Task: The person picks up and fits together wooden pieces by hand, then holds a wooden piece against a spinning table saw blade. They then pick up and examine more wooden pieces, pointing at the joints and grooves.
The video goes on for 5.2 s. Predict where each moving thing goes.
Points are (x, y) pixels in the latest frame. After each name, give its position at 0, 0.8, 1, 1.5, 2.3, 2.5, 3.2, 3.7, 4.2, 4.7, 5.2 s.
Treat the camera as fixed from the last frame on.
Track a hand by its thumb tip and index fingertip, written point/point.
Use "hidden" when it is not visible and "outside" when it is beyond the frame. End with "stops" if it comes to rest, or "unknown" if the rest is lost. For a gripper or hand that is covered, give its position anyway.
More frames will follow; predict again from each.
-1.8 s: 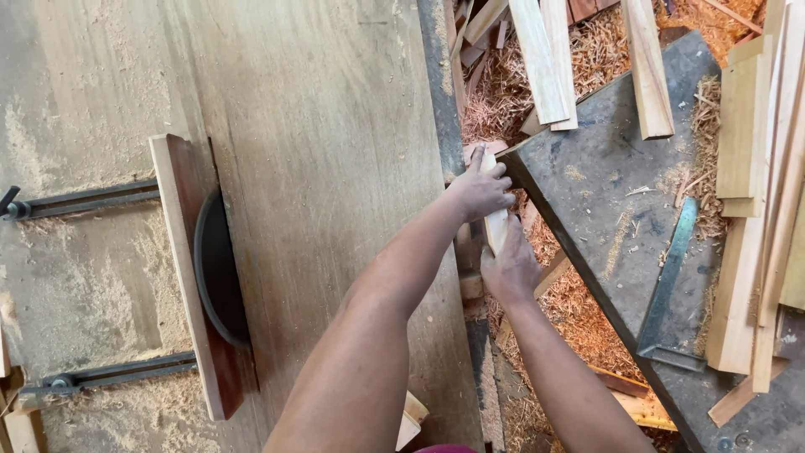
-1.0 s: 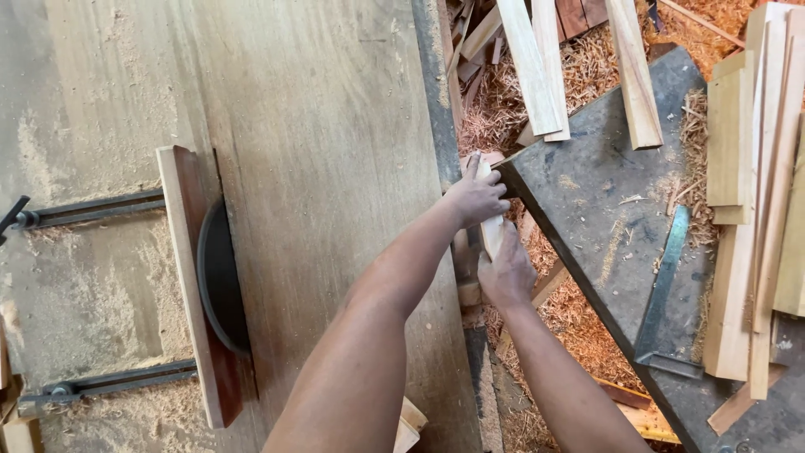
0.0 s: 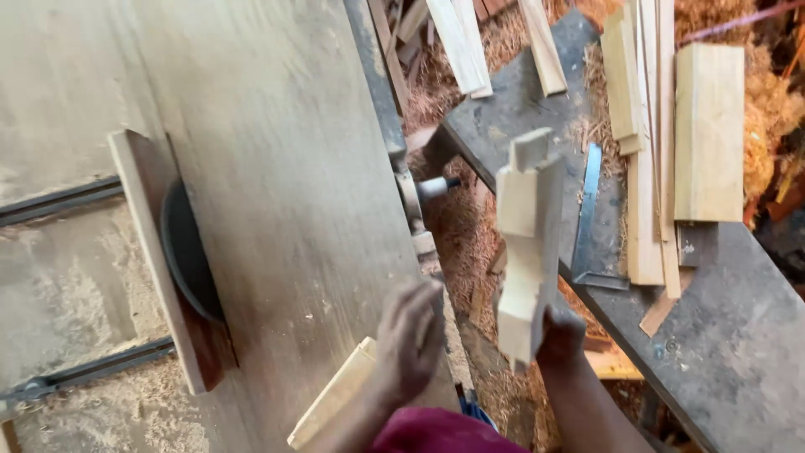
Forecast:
pale wooden piece with curved notch and tenons: (528, 245) (534, 301) (528, 295) (514, 274) (496, 224) (466, 192) (449, 192) (491, 248) (451, 212) (442, 194) (436, 192)
left hand: (438, 306)/(435, 279) outside/(544, 377) (488, 380)/(490, 309) (509, 398)/(508, 331) (438, 280)/(449, 260) (418, 190)/(421, 156) (443, 167)/(452, 164) (469, 210)/(486, 204) (446, 189)/(456, 184) (438, 171)/(446, 168) (431, 166)/(438, 162)
right hand: (547, 303)/(509, 269) (569, 366)/(507, 313) (563, 364)/(499, 304) (552, 343)/(492, 304) (493, 269)/(481, 239) (463, 226)/(480, 209) (446, 230)/(460, 214) (464, 256)/(479, 237) (451, 245)/(464, 226) (442, 230)/(451, 213) (434, 225)/(450, 207)

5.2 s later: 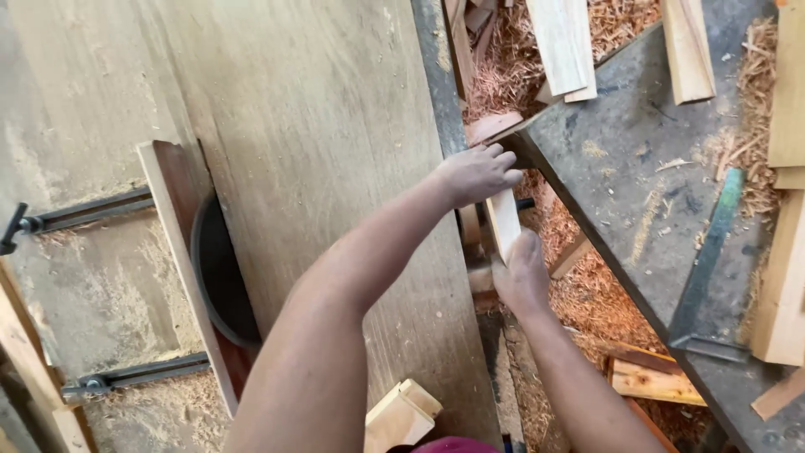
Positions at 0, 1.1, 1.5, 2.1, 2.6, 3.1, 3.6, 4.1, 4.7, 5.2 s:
pale wooden piece with curved notch and tenons: (502, 214) (500, 200) (506, 193) (507, 217) (503, 223) (538, 242) (640, 359) (538, 221) (518, 203) (519, 203)
left hand: (498, 180)/(508, 176) (494, 175)/(506, 175) (504, 164)/(511, 160) (496, 183)/(507, 184) (501, 169)/(499, 173) (512, 203)/(559, 168) (494, 381)/(500, 341) (479, 211)/(508, 164) (480, 186)/(529, 162) (480, 186)/(525, 161)
right hand: (495, 254)/(518, 233) (492, 252)/(517, 231) (499, 253)/(522, 230) (499, 262)/(524, 237) (495, 260)/(521, 237) (526, 284)/(554, 241) (678, 416)/(606, 357) (536, 261)/(568, 229) (509, 252)/(537, 215) (510, 249)/(540, 214)

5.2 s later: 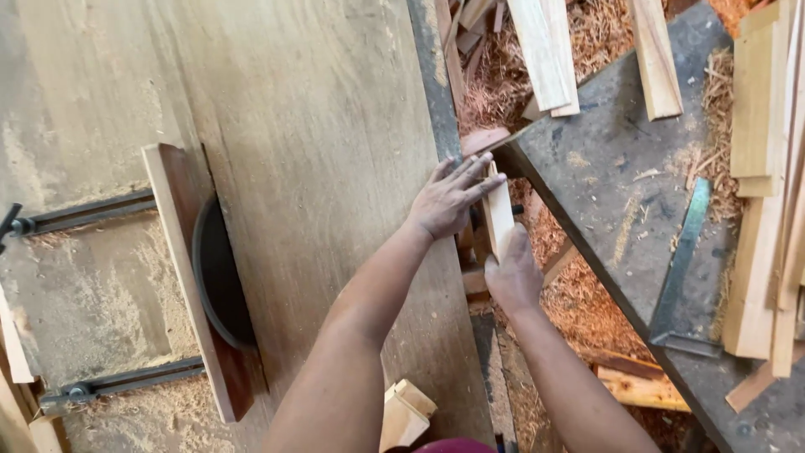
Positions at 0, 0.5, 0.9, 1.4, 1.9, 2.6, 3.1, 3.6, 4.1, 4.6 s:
pale wooden piece with curved notch and tenons: (498, 214) (497, 212) (493, 203) (493, 210) (497, 210) (499, 211) (501, 206) (531, 225) (560, 242) outside
left hand: (462, 198)/(503, 175) (460, 193)/(500, 172) (458, 194)/(496, 168) (454, 193)/(500, 177) (459, 194)/(498, 172) (464, 210)/(501, 176) (474, 209)/(502, 185) (493, 232)/(523, 210) (486, 235)/(501, 208) outside

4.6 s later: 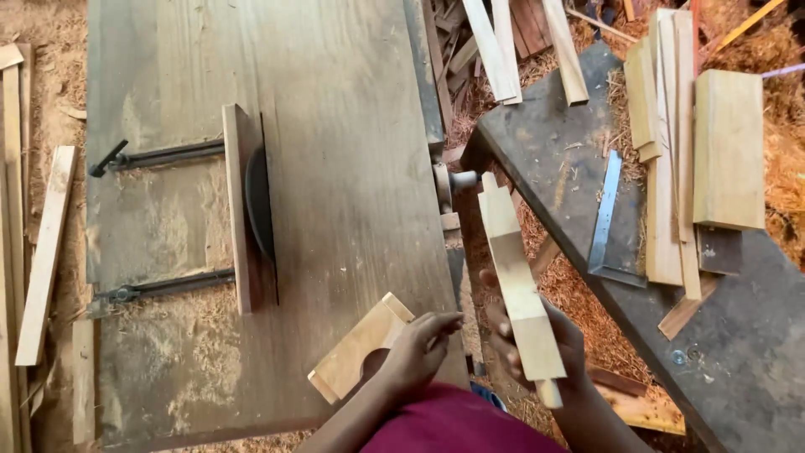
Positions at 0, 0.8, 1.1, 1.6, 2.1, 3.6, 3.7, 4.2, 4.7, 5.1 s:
pale wooden piece with curved notch and tenons: (518, 287) (546, 350) (519, 343) (520, 325) (511, 332) (500, 353) (500, 348) (501, 326) (512, 392) (511, 389)
left hand: (445, 336)/(461, 316) (478, 384)/(501, 360) (498, 390)/(540, 364) outside (487, 430)/(523, 397) outside outside/(518, 446) (396, 335)/(397, 319) (441, 387)/(434, 348) (461, 399)/(488, 373)
right hand: (543, 294)/(485, 276) (579, 380)/(509, 323) (563, 372)/(508, 336) (558, 348)/(509, 325) (552, 356)/(508, 326) (524, 377)/(471, 324) (512, 362)/(469, 325) (514, 328)/(471, 324) (532, 397)/(462, 387) (548, 394)/(498, 420)

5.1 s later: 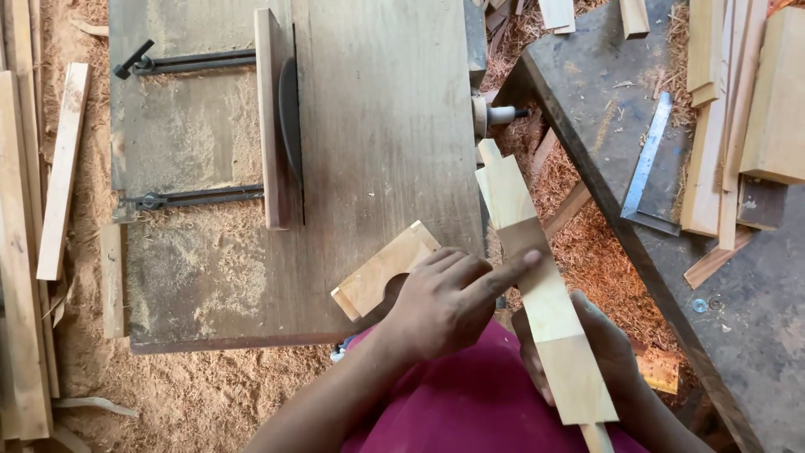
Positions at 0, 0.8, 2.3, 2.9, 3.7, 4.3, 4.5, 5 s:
pale wooden piece with curved notch and tenons: (541, 287) (484, 238) (430, 215) stops
tan wooden piece with curved notch and tenons: (381, 269) (395, 259) (512, 107) (504, 102) (500, 87) (498, 85) (498, 84) (500, 91)
left hand: (493, 286)/(531, 247) (389, 306)/(372, 255) (519, 73)/(518, 70) (512, 73)/(506, 66) (504, 51)/(497, 46) (507, 56)/(503, 36) (503, 56)/(503, 38) (505, 66)/(499, 61)
right hand: (580, 290)/(526, 314) (491, 244)/(494, 221) (501, 147)/(525, 118) (494, 140)/(517, 116) (491, 126)/(512, 99) (488, 118)/(512, 93) (490, 120)/(513, 96) (491, 131)/(514, 109)

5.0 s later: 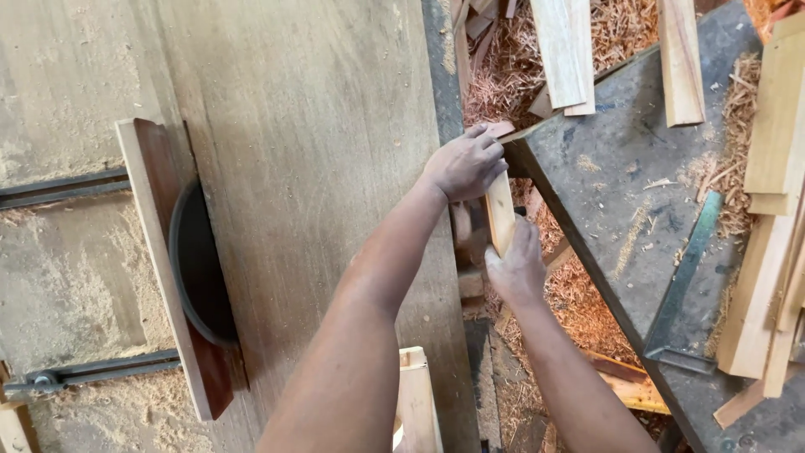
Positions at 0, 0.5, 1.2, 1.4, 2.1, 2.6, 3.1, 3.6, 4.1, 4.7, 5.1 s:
left hand: (504, 169)/(496, 159) (507, 175)/(496, 167) (505, 173)/(494, 160) (505, 167)/(498, 155) (514, 179)/(504, 147) (513, 177)/(507, 139) (513, 176)/(509, 139) (514, 177)/(510, 141) (509, 180)/(495, 163) (505, 175)/(481, 167) (506, 172)/(480, 168)

